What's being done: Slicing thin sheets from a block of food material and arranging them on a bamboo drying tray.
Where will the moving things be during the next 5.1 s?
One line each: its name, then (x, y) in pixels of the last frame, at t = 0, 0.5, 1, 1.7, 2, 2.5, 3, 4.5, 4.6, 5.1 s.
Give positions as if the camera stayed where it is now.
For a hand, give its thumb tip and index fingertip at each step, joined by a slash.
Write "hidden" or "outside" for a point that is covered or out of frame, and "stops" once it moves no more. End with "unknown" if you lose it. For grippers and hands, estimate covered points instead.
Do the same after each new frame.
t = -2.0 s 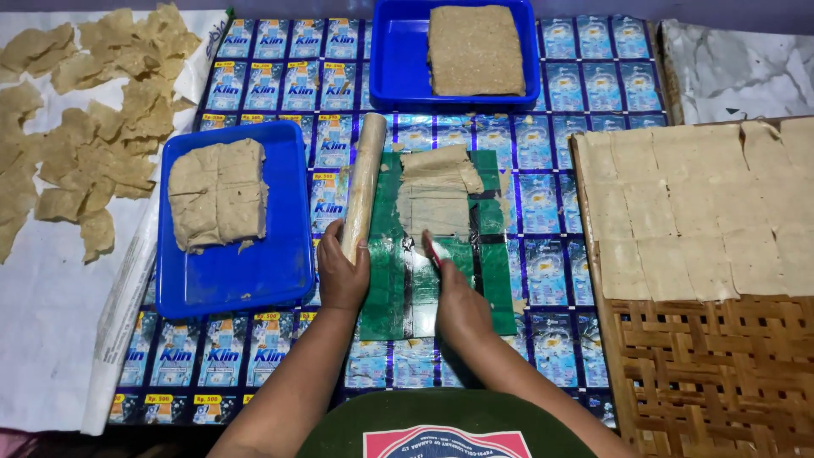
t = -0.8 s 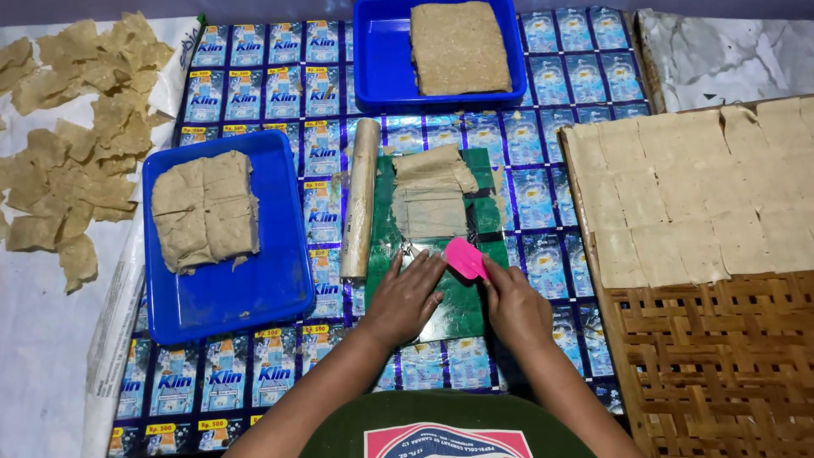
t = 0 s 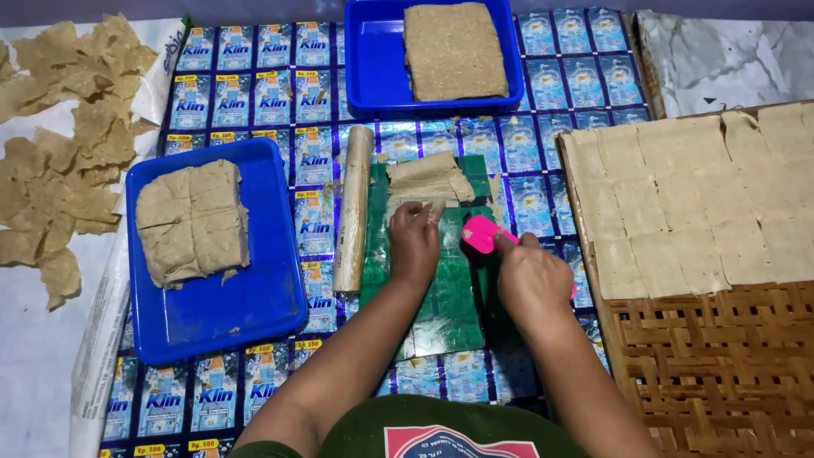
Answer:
pink plastic spatula: (500, 240) (517, 276) (479, 255) (479, 255) (479, 255) (479, 255) (479, 255) (428, 259) (425, 242) (486, 216)
thin rectangular dough slice: (421, 211) (412, 224) (499, 266) outside outside outside outside hidden hidden hidden
left hand: (435, 224)/(434, 209) (385, 211)/(396, 211) (484, 259)/(484, 250) (596, 319)/(613, 320) (581, 322)/(604, 325) (585, 317)/(606, 320) (581, 319)/(601, 321) (393, 283)/(387, 258) stops
right hand: (510, 258)/(495, 248) (471, 242)/(467, 228) (522, 280)/(521, 270) outside outside outside outside (456, 279)/(432, 259) (454, 266)/(430, 244) (494, 232)/(490, 221)

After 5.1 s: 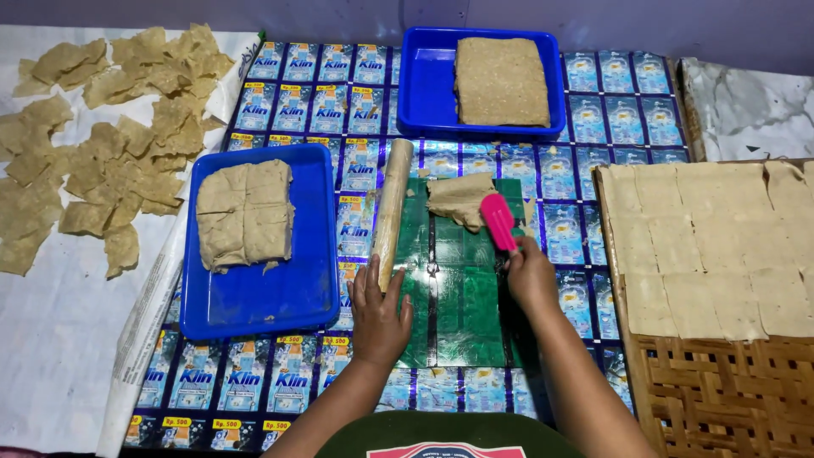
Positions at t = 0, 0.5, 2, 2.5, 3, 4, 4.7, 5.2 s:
wooden rolling pin: (390, 216) (390, 216) (390, 216) (390, 216) (390, 216) (405, 216) (471, 183) (467, 205)
pink plastic spatula: (506, 239) (515, 219) (506, 240) (506, 240) (506, 240) (501, 262) (450, 335) (450, 335)
ragged flattened dough: (460, 200) (469, 220) (472, 210) (472, 210) (472, 210) (472, 210) (470, 211) (467, 220)
left hand: (405, 297)/(403, 271) (416, 320)/(409, 292) unknown
right hand: (513, 255)/(509, 244) (521, 234)/(518, 227) unknown

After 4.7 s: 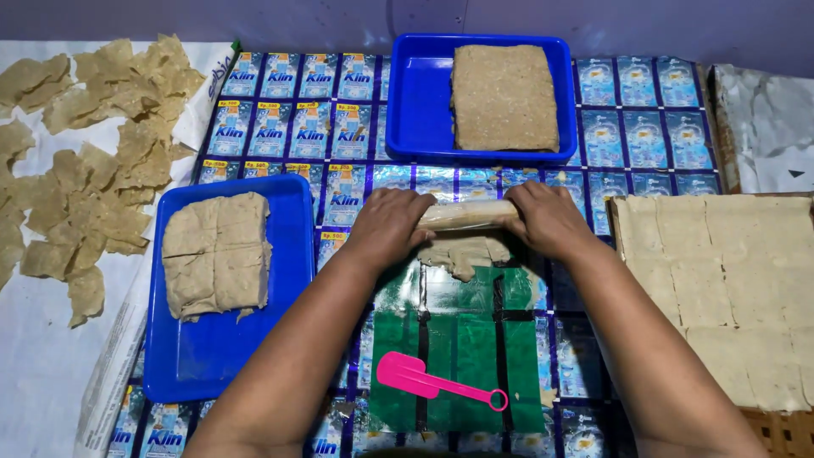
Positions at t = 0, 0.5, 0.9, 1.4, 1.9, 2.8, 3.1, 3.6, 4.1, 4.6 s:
wooden rolling pin: (466, 216) (461, 241) (466, 243) (463, 262) (464, 254) (461, 244) (460, 249) (461, 269) (465, 300) (463, 315)
ragged flattened dough: (464, 248) (461, 258) (466, 263) (459, 241) (465, 269) (459, 267) (460, 268) (458, 245) (459, 256) (459, 266)
left hand: (432, 239)/(430, 203) (431, 229)/(420, 228) (422, 218)/(416, 190) (424, 253)/(419, 225) (428, 232)/(418, 201) (419, 227)/(412, 197) (419, 236)/(408, 201) (418, 248)/(414, 216) (422, 309)/(419, 275) (422, 328)/(414, 287)
right hand: (501, 219)/(509, 202) (500, 229)/(512, 231) (498, 205)/(502, 180) (494, 239)/(504, 206) (496, 231)/(514, 192) (494, 223)/(499, 194) (497, 226)/(507, 196) (500, 237)/(506, 208) (502, 304)/(517, 262) (497, 322)/(520, 280)

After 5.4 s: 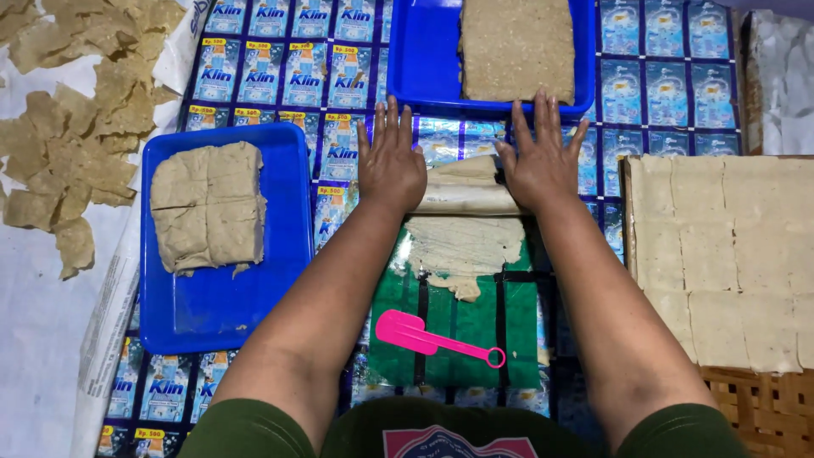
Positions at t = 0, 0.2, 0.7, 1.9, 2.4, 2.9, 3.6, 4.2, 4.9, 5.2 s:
wooden rolling pin: (463, 200) (462, 212) (456, 258) (470, 200) (475, 248) (356, 209) (351, 222) stops
pink plastic spatula: (435, 340) (435, 340) (435, 340) (435, 340) (424, 342) (416, 354) (519, 319) (502, 299) (506, 231) (501, 223)
ragged flattened dough: (464, 233) (462, 235) (457, 218) (464, 233) (457, 228) stops
left hand: (415, 147)/(404, 112) (413, 179)/(410, 143) (414, 255)/(411, 221) (434, 142)/(414, 111) (426, 261)/(423, 219) (368, 268)/(341, 245) (378, 288)/(361, 256) stops
right hand: (499, 144)/(515, 109) (501, 170)/(509, 136) (494, 253)/(510, 212) (513, 130)/(537, 94) (426, 339)/(434, 318) (426, 374)/(429, 356) (509, 339)/(519, 339) (498, 321)/(507, 316) (500, 247)/(511, 248) (492, 241)/(503, 242)

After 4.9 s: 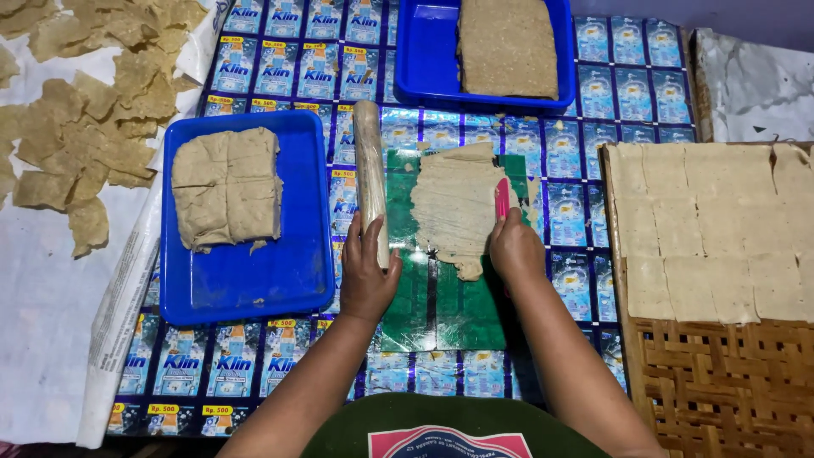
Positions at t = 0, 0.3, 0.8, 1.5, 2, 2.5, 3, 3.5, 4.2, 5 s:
pink plastic spatula: (504, 209) (500, 200) (445, 268) (440, 200) (475, 214) (563, 238) (538, 242) (480, 242) (560, 210) (557, 205)
right hand: (502, 220)/(510, 223) (495, 213)/(503, 216) (445, 283)/(453, 277) (440, 212)/(449, 218) (477, 219)/(471, 232) (566, 249)/(562, 236) (535, 249)/(531, 245) (479, 248)/(475, 245) (564, 214)/(560, 211) (557, 207)/(557, 210)

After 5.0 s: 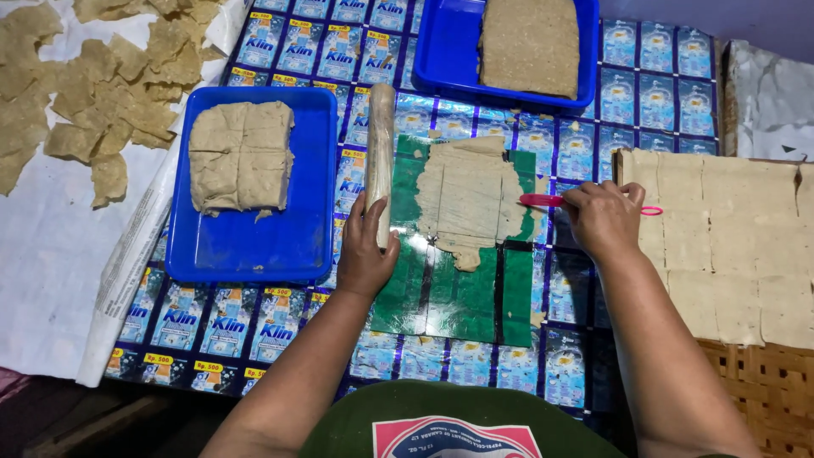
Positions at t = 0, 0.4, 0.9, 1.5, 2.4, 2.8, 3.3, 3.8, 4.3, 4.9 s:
pink plastic spatula: (567, 204) (542, 200) (491, 190) (545, 248) (556, 250) (494, 288) (442, 286) (523, 279) (529, 235) (533, 263)
thin rectangular dough slice: hidden hidden hidden (467, 218) (467, 218) (467, 218) (467, 218) (467, 218) (477, 210) (437, 190)
small dough scrap: hidden hidden hidden (510, 216) (551, 203) stops
small dough scrap: hidden hidden hidden (462, 255) (462, 255) (462, 255) (427, 251) stops
left hand: (392, 234)/(386, 200) (392, 233)/(384, 200) (391, 234)/(383, 201) (391, 234)/(383, 201) (392, 237)/(384, 203) (391, 238)/(383, 204) (396, 238)/(386, 207) (420, 237)/(423, 210) (486, 226)/(488, 212) (427, 179)/(432, 170)
right hand: (568, 206)/(567, 209) (543, 200)/(539, 205) (488, 196)/(490, 195) (552, 257)/(538, 237) (556, 252)/(559, 259) (490, 290)/(488, 297) (453, 313)/(442, 280) (531, 297)/(516, 277) (543, 254)/(525, 245) (493, 248)/(489, 231)

